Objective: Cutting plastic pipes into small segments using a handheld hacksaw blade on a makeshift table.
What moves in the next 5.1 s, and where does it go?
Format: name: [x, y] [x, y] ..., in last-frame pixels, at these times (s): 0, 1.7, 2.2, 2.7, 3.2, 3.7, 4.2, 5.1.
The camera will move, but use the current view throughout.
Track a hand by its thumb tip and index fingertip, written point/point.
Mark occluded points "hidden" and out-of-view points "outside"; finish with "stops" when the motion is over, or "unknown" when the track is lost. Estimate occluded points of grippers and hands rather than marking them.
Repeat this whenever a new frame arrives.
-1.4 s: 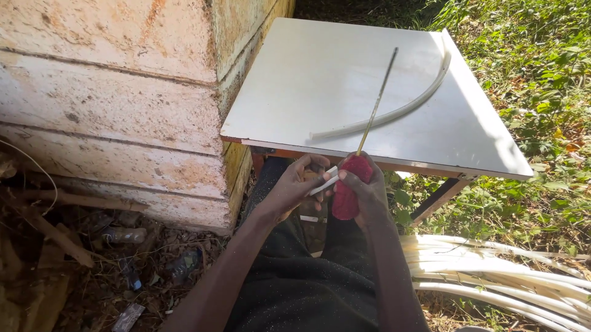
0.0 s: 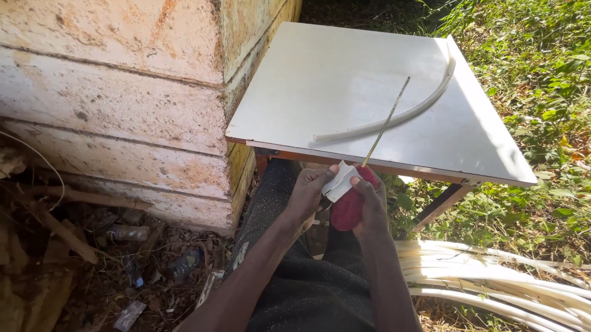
hacksaw blade with red cloth handle: [368, 157] hidden hidden [458, 86] [511, 158] [465, 168] [457, 166] [386, 130]
flat white plastic scrap: [340, 182] outside hidden hidden hidden hidden hidden hidden
left hand: [338, 167]/[343, 185] [346, 38]/[336, 37] [339, 78]/[347, 83] [418, 80]/[421, 86] [497, 176]/[493, 177] [459, 182]/[454, 184] [452, 178]/[448, 184] [382, 147]/[385, 147]

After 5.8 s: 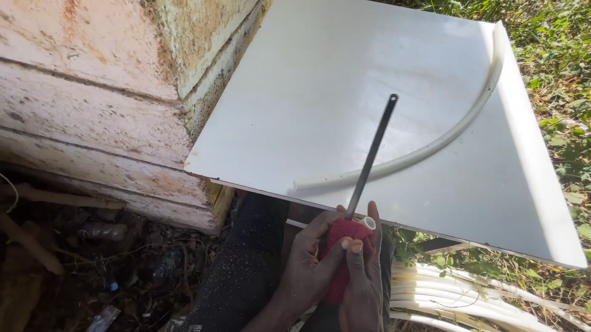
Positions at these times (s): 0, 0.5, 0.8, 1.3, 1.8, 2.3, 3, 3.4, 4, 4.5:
hacksaw blade with red cloth handle: [353, 205] [332, 217] [324, 227] [317, 232] [380, 161] [351, 124] [353, 121] [354, 139] [335, 164] [335, 165]
long curved white plastic pipe: [436, 148] [436, 148] [436, 148] [436, 148] [436, 148] [433, 132] [427, 132] [435, 148] stops
short white pipe segment: [368, 224] [357, 229] [347, 235] [339, 237] [310, 190] [314, 143] [314, 140] [317, 142] [317, 147] [315, 150]
left hand: [352, 238]/[355, 218] [322, 245]/[340, 214] [327, 255]/[345, 227] [330, 268]/[344, 232] [310, 198]/[313, 182] [312, 150]/[312, 139] [318, 152]/[317, 133] [319, 155]/[319, 135] [317, 160]/[319, 135] [317, 165]/[319, 143]
right hand: [363, 240]/[362, 213] [354, 245]/[344, 221] [351, 250]/[327, 256] [349, 249]/[326, 257] [403, 188]/[373, 191] [360, 125]/[360, 157] [368, 129]/[366, 154] [366, 161]/[365, 145] [335, 193]/[337, 183] [335, 197]/[339, 184]

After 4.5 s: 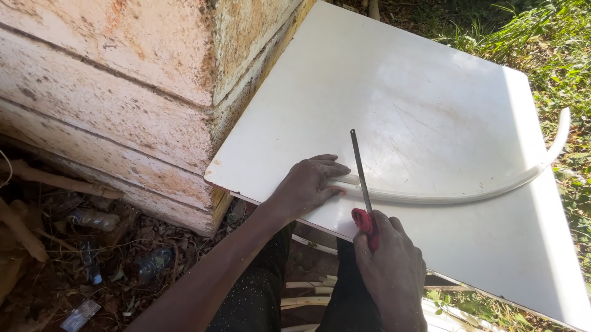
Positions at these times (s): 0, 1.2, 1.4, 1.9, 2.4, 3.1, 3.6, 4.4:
hacksaw blade with red cloth handle: [367, 200] [370, 207] [364, 205] [358, 205] [358, 191] [360, 190] [359, 176] hidden
short white pipe segment: [344, 179] [343, 176] [342, 175] [341, 176] [341, 176] [344, 177] [330, 166] hidden
left hand: [344, 195]/[349, 173] [343, 191]/[345, 170] [342, 191]/[346, 174] [341, 190]/[344, 172] [339, 190]/[346, 173] [340, 189]/[344, 173] [336, 174]/[340, 163] outside
right hand: [365, 234]/[367, 219] [372, 241]/[368, 229] [362, 236]/[369, 223] [352, 240]/[364, 210] [355, 231]/[363, 205] [351, 234]/[362, 207] [352, 216]/[364, 188] [450, 298]/[462, 285]

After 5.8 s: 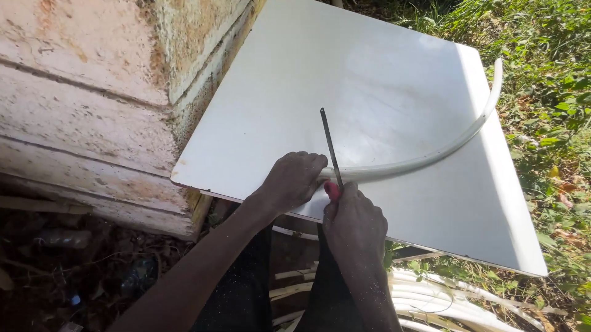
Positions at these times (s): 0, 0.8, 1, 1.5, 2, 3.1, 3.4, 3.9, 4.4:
hacksaw blade with red cloth handle: [337, 172] [325, 165] [333, 172] [334, 171] [333, 164] [331, 162] [330, 162] [331, 166] [333, 175]
long curved white plastic pipe: [438, 155] [424, 148] [429, 146] [429, 145] [426, 141] [424, 142] [424, 142] [428, 145] [433, 145]
right hand: [336, 206]/[343, 200] [330, 194]/[337, 202] [330, 192]/[337, 204] [333, 190]/[346, 191] [349, 183]/[349, 202] [342, 179]/[344, 192] [335, 186]/[345, 185] [333, 189]/[342, 194] [336, 195]/[341, 213]

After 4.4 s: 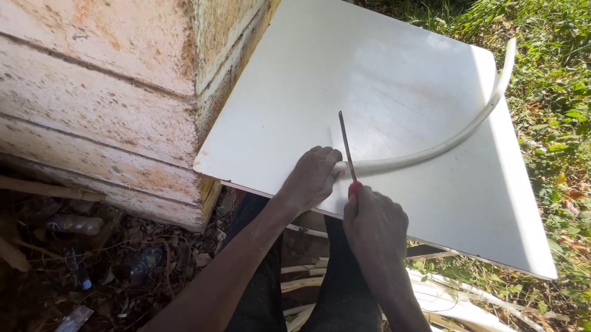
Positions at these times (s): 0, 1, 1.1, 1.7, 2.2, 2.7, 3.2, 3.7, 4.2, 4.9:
hacksaw blade with red cloth handle: [352, 171] [356, 187] [348, 163] [353, 185] [349, 173] [350, 169] [350, 186] [334, 149] [345, 161] [341, 164]
long curved white plastic pipe: [449, 145] [457, 150] [452, 148] [463, 156] [436, 137] [439, 134] [441, 129] [427, 130] [412, 108] [410, 106]
left hand: [340, 170]/[339, 167] [341, 171]/[338, 171] [338, 172]/[341, 168] [338, 172]/[344, 167] [335, 166]/[333, 167] [339, 164]/[333, 167] [340, 159]/[332, 162] [338, 158]/[331, 163] [333, 146]/[334, 151] [323, 150]/[322, 149]
right hand: [355, 190]/[359, 208] [361, 202]/[360, 220] [354, 186]/[355, 202] [356, 206]/[360, 215] [352, 201]/[354, 212] [346, 196]/[351, 206] [358, 215]/[359, 220] [345, 188]/[351, 193] [352, 193]/[356, 189] [350, 192]/[352, 192]

